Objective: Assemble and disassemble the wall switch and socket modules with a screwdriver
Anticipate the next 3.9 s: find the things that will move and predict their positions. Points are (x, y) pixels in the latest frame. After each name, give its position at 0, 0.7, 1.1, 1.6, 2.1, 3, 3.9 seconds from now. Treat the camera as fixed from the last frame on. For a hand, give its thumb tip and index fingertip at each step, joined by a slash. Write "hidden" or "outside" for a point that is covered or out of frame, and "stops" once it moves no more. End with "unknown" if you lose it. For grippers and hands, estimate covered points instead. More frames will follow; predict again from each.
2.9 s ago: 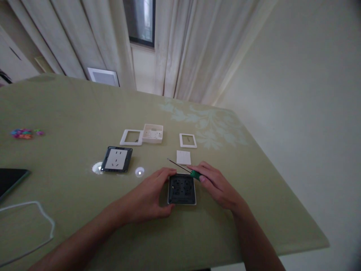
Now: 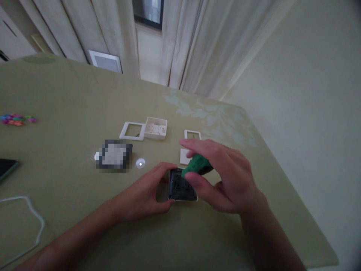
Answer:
green-handled screwdriver: (193, 167) (185, 170) (183, 178) (187, 177) (192, 171) (193, 176) (195, 175)
black switch module in white back box: (182, 185) (185, 194) (182, 195) (181, 191) stops
left hand: (171, 200)/(181, 171) (179, 206)/(186, 180) (178, 212)/(184, 181) (177, 207)/(180, 178) (176, 208)/(181, 178) (173, 210)/(179, 178) (176, 210)/(179, 174)
right hand: (189, 174)/(181, 149) (184, 181)/(176, 160) (178, 190)/(179, 166) (186, 182)/(174, 162) (202, 182)/(180, 146) (206, 188)/(187, 155) (207, 188)/(197, 151)

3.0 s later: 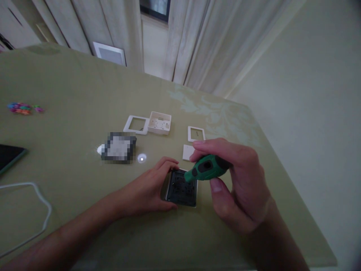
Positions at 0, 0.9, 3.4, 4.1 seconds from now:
right hand: (212, 184)/(196, 149) (213, 184)/(207, 144) (207, 186)/(193, 166) (210, 185)/(202, 148)

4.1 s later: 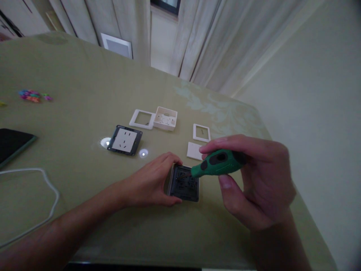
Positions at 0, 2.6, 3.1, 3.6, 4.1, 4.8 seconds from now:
green-handled screwdriver: (210, 166) (199, 173) (204, 173) (206, 170) (206, 179) (209, 162)
right hand: (218, 182)/(217, 143) (201, 180)/(192, 156) (199, 179)/(193, 164) (206, 176)/(195, 156) (203, 174)/(204, 175) (197, 161)/(202, 157)

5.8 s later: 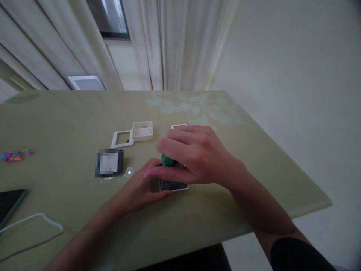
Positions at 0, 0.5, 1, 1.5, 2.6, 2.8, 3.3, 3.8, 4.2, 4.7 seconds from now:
green-handled screwdriver: (168, 160) (160, 157) (162, 156) (165, 159) (161, 164) (168, 157) (178, 152) (178, 148) stops
black switch module in white back box: (173, 181) (172, 181) (172, 180) (173, 180) (174, 178) (173, 178) (174, 175) stops
right hand: (150, 168)/(153, 154) (151, 164)/(141, 155) (146, 161)/(150, 158) (156, 170)/(158, 160) (165, 166)/(152, 162) (168, 159)/(156, 149) (185, 150)/(170, 134) (184, 146)/(179, 127) (182, 145)/(175, 128) (184, 145)/(179, 128)

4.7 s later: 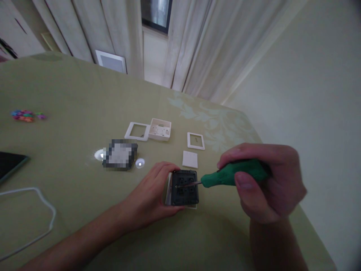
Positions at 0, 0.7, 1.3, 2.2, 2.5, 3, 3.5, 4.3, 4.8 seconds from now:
green-handled screwdriver: (223, 177) (222, 176) (222, 185) (215, 186) (214, 188) (217, 199) (211, 200) (197, 201) (198, 191)
left hand: (180, 202)/(182, 172) (180, 204)/(182, 173) (183, 206)/(186, 174) (183, 214)/(185, 177) (181, 213)/(185, 176) (183, 211)/(185, 176) (185, 211)/(186, 176) (180, 206)/(188, 176) (181, 206)/(188, 179)
right hand: (231, 175)/(231, 155) (227, 175)/(231, 154) (232, 191)/(233, 168) (226, 189)/(222, 172) (223, 194)/(218, 179) (219, 206)/(209, 203) (221, 207)/(210, 203) (204, 209)/(193, 212) (196, 194)/(192, 192)

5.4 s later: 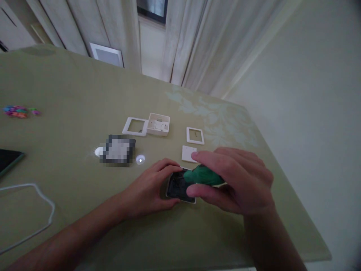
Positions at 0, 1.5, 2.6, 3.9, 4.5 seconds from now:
green-handled screwdriver: (197, 176) (201, 159) (194, 172) (195, 167) hidden
black switch module in white back box: (181, 186) (182, 181) (179, 178) (181, 180) (179, 185)
left hand: (177, 200)/(186, 175) (178, 194)/(183, 169) (174, 191)/(180, 166) (180, 195)/(183, 168) (175, 196)/(181, 177)
right hand: (192, 178)/(191, 160) (187, 155)/(191, 149) (207, 182)/(181, 163) (178, 166)/(179, 157) (191, 209)/(201, 197)

